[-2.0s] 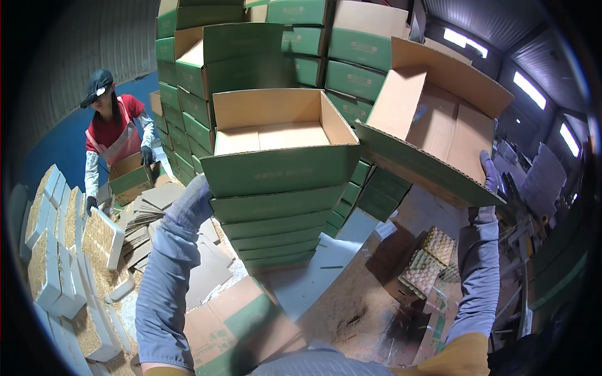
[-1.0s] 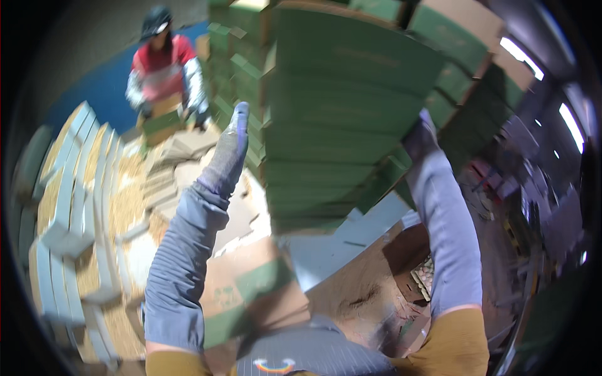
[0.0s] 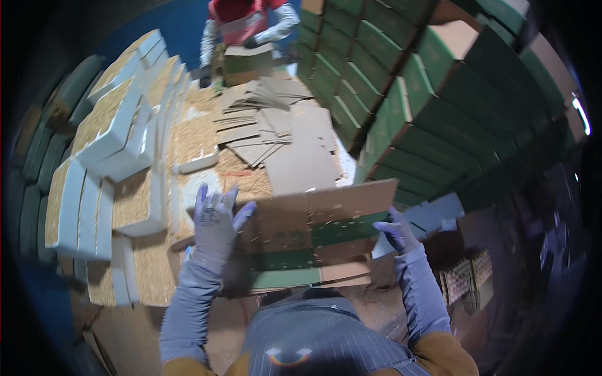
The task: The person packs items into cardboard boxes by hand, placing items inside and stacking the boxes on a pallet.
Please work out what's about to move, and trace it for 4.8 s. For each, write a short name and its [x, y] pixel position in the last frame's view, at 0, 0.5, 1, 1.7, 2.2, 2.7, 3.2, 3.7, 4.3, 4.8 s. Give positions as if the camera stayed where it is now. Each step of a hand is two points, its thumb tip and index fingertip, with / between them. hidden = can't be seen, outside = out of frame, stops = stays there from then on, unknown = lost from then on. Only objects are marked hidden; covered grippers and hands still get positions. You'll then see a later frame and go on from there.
green and brown cardboard box: [310, 235] [336, 241] [335, 240] [322, 233] [312, 242] [317, 240] [330, 269] [308, 243] [312, 248] [312, 248]
white foam tray of husks: [108, 124] [108, 124] [108, 124] [108, 124] [95, 138] [123, 125] [324, 212] [308, 248] stops
cardboard liner sheet: [301, 169] [301, 169] [301, 169] [301, 169] [301, 169] [301, 169] [301, 169] [301, 169] [306, 178] [335, 179]
small colorful packet: hidden hidden hidden hidden hidden hidden hidden hidden [188, 260] [174, 253]
left hand: [254, 208]/[238, 188] [250, 223]/[249, 207] [287, 209]/[289, 186] [264, 232]/[263, 226] [110, 143]/[110, 148] [95, 151]/[110, 150] [269, 224]/[261, 210] [273, 266]/[249, 246] [203, 262]/[191, 250] [177, 252]/[172, 262]
right hand: [382, 217]/[382, 199] [356, 259]/[358, 250] [340, 265]/[328, 246] [362, 189]/[353, 181] [356, 200]/[352, 196] [356, 194]/[353, 192] [342, 181]/[332, 181] [330, 180]/[327, 188] [336, 165]/[338, 161] [387, 213]/[384, 203]

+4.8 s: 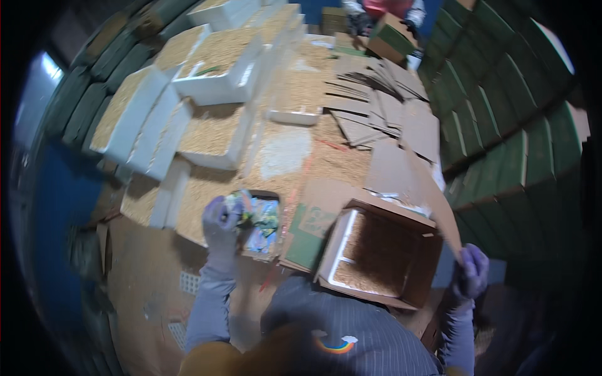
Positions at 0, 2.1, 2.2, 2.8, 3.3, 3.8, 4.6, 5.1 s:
green and brown cardboard box: [315, 221] [315, 221] [315, 221] [315, 221] [371, 246] [392, 253] [382, 261] [382, 260]
left hand: [238, 205]/[229, 213] [551, 140]/[558, 134] [555, 150]/[562, 142] [568, 96]/[551, 98] [364, 274]/[364, 243] [351, 223]/[337, 215] [361, 308]/[358, 267] [347, 231]/[339, 197]

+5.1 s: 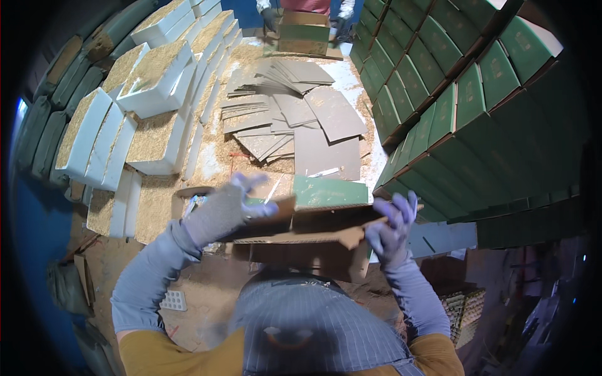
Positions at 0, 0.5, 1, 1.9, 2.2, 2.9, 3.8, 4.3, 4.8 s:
green and brown cardboard box: [306, 230] [318, 242] [329, 232] [305, 239] [313, 239] [318, 253] [306, 232] stops
white foam tray of husks: [155, 209] [155, 209] [155, 209] [160, 211] [146, 254] [330, 193] [297, 229] hidden hidden
cardboard liner sheet: [334, 113] [334, 113] [334, 113] [334, 113] [334, 113] [334, 113] [340, 121] [295, 225] [307, 236]
small colorful packet: hidden hidden hidden hidden hidden hidden hidden [187, 212] [234, 221]
left hand: [272, 207]/[265, 178] [309, 213]/[322, 187] [288, 262]/[309, 237] [150, 232]/[152, 241] [135, 277]/[136, 269] [278, 190]/[278, 173] [233, 225]/[224, 209] [192, 209]/[184, 210] [265, 218]/[261, 199]
right hand: [362, 232]/[372, 229] [343, 268]/[329, 251] [376, 226]/[384, 198] [388, 186]/[380, 190] [391, 190]/[383, 192] [373, 174]/[365, 170] [351, 144]/[355, 140] [351, 257]/[344, 252] [336, 270]/[338, 269]

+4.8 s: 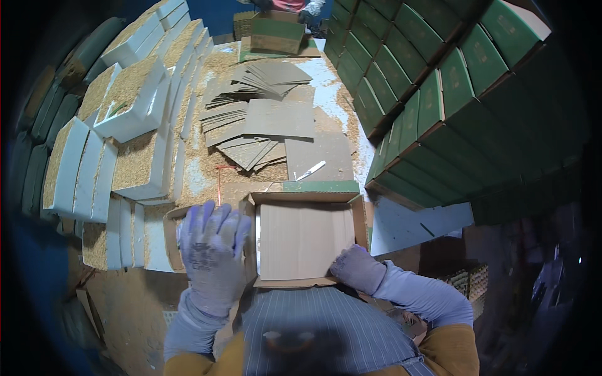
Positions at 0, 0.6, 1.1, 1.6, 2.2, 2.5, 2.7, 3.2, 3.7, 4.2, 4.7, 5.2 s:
green and brown cardboard box: [499, 99] [499, 99] [499, 99] [499, 99] [499, 99] [499, 99] [499, 99] [499, 99] [481, 87] hidden hidden hidden
green and brown cardboard box: [527, 52] [527, 52] [527, 52] [527, 52] [527, 52] [527, 52] [527, 52] [527, 52] [507, 58] hidden hidden hidden
green and brown cardboard box: [303, 240] [298, 237] [308, 238] [581, 233] hidden hidden hidden hidden hidden hidden hidden hidden
green and brown cardboard box: [315, 188] [315, 188] [315, 188] [315, 188] [315, 188] [315, 188] [315, 188] [315, 188] [315, 188] [315, 188] [306, 224] [302, 230]
stack of green cardboard boxes: [466, 132] [466, 132] [466, 132] [466, 132] [466, 132] [466, 132] [466, 132] [501, 109] [451, 99] [488, 102] [460, 105] [460, 105]
small colorful packet: [227, 239] [316, 238] [316, 238] [316, 238] hidden hidden hidden hidden hidden hidden hidden hidden
left hand: [258, 235]/[251, 215] [241, 244]/[238, 223] [278, 227]/[270, 213] [508, 17]/[509, 22] outside/[496, 12] unknown
right hand: [338, 270]/[341, 269] [352, 222]/[353, 216] [349, 247]/[358, 226] [564, 282]/[567, 271] unknown

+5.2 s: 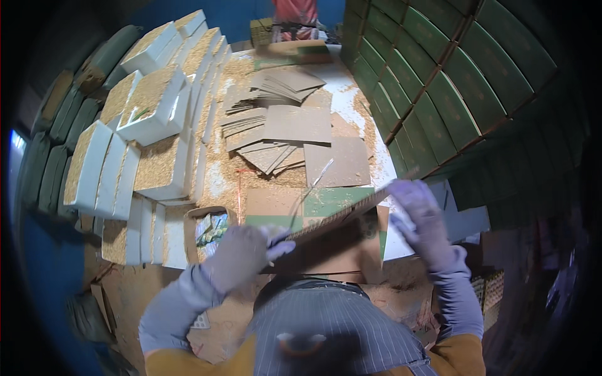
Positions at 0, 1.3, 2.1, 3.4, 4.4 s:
green and brown cardboard box: [325, 230] [331, 213] [331, 234] [330, 230] [328, 228]
white foam tray of husks: [87, 166] [87, 166] [87, 166] [153, 158] [329, 235]
left hand: [287, 241]/[281, 226] [319, 187]/[318, 156] [151, 203]/[151, 196] [126, 214]/[120, 194] [296, 245]/[280, 219]
right hand: [393, 215]/[395, 186] [386, 238]/[389, 204] [387, 192]/[382, 193] [387, 188]/[381, 186] [349, 162]/[349, 134]

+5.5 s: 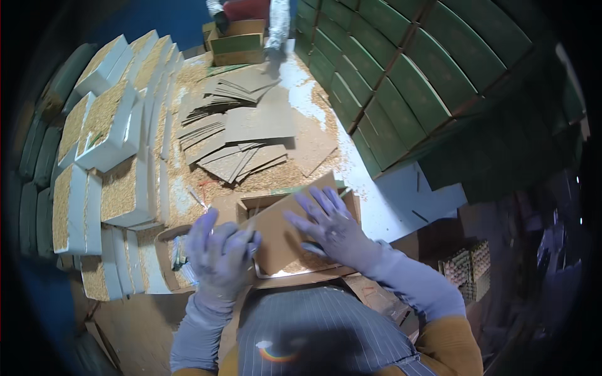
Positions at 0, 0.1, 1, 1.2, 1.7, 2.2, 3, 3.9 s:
green and brown cardboard box: [299, 235] [299, 235] [294, 239] [286, 239] [416, 220] [425, 207] stops
green and brown cardboard box: [237, 236] [237, 236] [237, 236] [237, 236] [237, 236] [291, 232] [302, 245] [304, 232]
cardboard liner sheet: [287, 224] [290, 224] [285, 240] hidden hidden hidden hidden hidden
small colorful packet: [249, 237] [274, 228] [441, 208] [441, 208] [441, 208] [441, 208] hidden hidden
left hand: [252, 233]/[244, 234] [271, 237]/[264, 235] [246, 249]/[248, 238] [265, 242]/[247, 237] [289, 251]/[276, 225] [272, 274]/[279, 258] [251, 264]/[243, 244] [277, 205]/[277, 180]
right hand: [309, 232]/[294, 212] [311, 216]/[299, 197] [338, 241]/[332, 224] [317, 231]/[332, 213] [437, 237]/[430, 231] [372, 238]/[377, 219] [346, 217]/[344, 203] [372, 253]/[355, 238]

